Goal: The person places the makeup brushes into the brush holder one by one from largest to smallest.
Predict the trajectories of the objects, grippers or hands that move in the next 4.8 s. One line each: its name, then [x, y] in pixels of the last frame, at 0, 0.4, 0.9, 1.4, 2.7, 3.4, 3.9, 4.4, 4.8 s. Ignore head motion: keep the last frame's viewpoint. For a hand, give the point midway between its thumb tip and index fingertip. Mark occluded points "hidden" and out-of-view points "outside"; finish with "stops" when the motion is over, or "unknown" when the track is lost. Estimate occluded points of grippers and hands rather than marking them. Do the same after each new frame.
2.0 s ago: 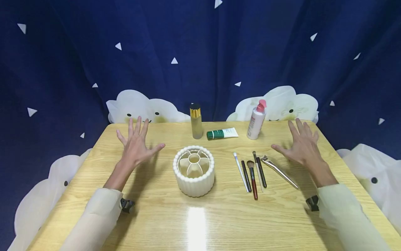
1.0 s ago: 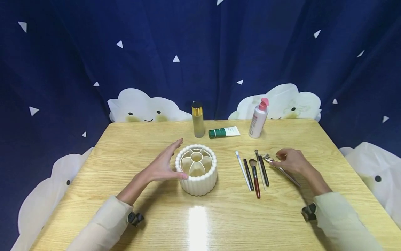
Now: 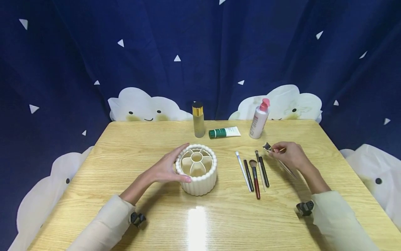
gold angled makeup brush: [280, 160] [272, 152] [250, 141] [225, 124] [200, 147] stops
right hand: [273, 152] [266, 142] [248, 129] [231, 117] [205, 146] [218, 145] [247, 154] [257, 170] [255, 173]

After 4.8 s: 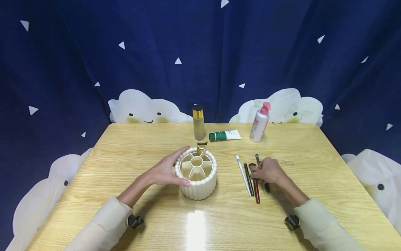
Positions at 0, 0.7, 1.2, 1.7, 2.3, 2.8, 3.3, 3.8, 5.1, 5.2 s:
red-handled powder brush: [256, 183] [255, 181] [243, 164] [231, 143] [216, 139] [211, 146] [209, 152] stops
right hand: [256, 176] [256, 173] [246, 155] [236, 137] [223, 135] [216, 144] [213, 153] [212, 157] [248, 163] [249, 166]

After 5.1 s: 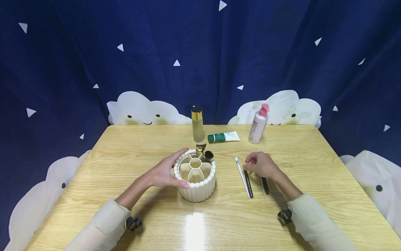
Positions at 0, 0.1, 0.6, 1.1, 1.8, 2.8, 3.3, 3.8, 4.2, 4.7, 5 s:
slim black makeup brush: [248, 182] [248, 182] [250, 181] [250, 182] [247, 167] [220, 148] [208, 157] [207, 166] [206, 169] stops
right hand: [247, 165] [247, 167] [248, 172] [250, 172] [251, 153] [232, 137] [219, 148] [214, 156] [212, 163] [210, 167] [212, 167]

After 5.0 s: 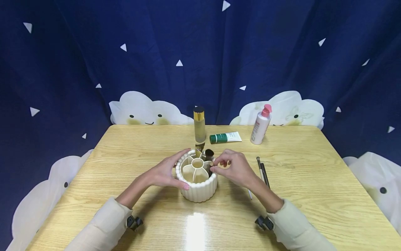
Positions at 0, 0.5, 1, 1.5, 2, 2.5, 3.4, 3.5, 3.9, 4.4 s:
slim black makeup brush: [210, 171] [211, 162] stops
slim black makeup brush: [265, 176] [265, 176] [265, 176] [265, 176] [269, 179] [269, 178] [249, 156] [245, 155] [231, 151] [217, 153]
right hand: [214, 168] [233, 162] [256, 160] [266, 169] [267, 171] [266, 170] [252, 145] [249, 144] [239, 142] [224, 147]

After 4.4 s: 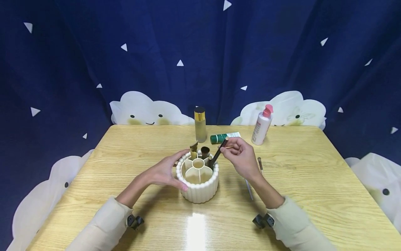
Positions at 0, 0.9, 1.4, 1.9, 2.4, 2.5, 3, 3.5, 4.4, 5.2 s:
slim black makeup brush: [217, 154] [212, 165] [212, 166] [210, 160] stops
thin beige brush with brown bristles: [261, 165] [261, 165] [261, 165] [261, 165] [261, 165] [261, 165] [261, 165] [264, 179] [262, 177] [250, 163]
right hand: [225, 147] [215, 161] [215, 163] [229, 158] [254, 159] [257, 159] [263, 167] [262, 169] [261, 166] [252, 151]

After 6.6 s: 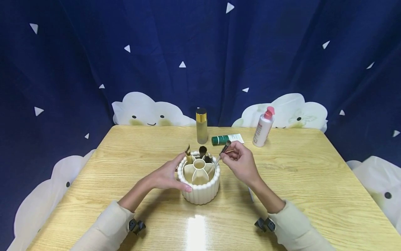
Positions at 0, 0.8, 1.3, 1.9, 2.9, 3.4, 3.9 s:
thin white makeup brush: [251, 194] [251, 194] [251, 194] [251, 194] [250, 179] [248, 177] [239, 164]
right hand: [226, 154] [219, 164] [224, 164] [243, 164] [247, 171] [245, 167] [242, 154]

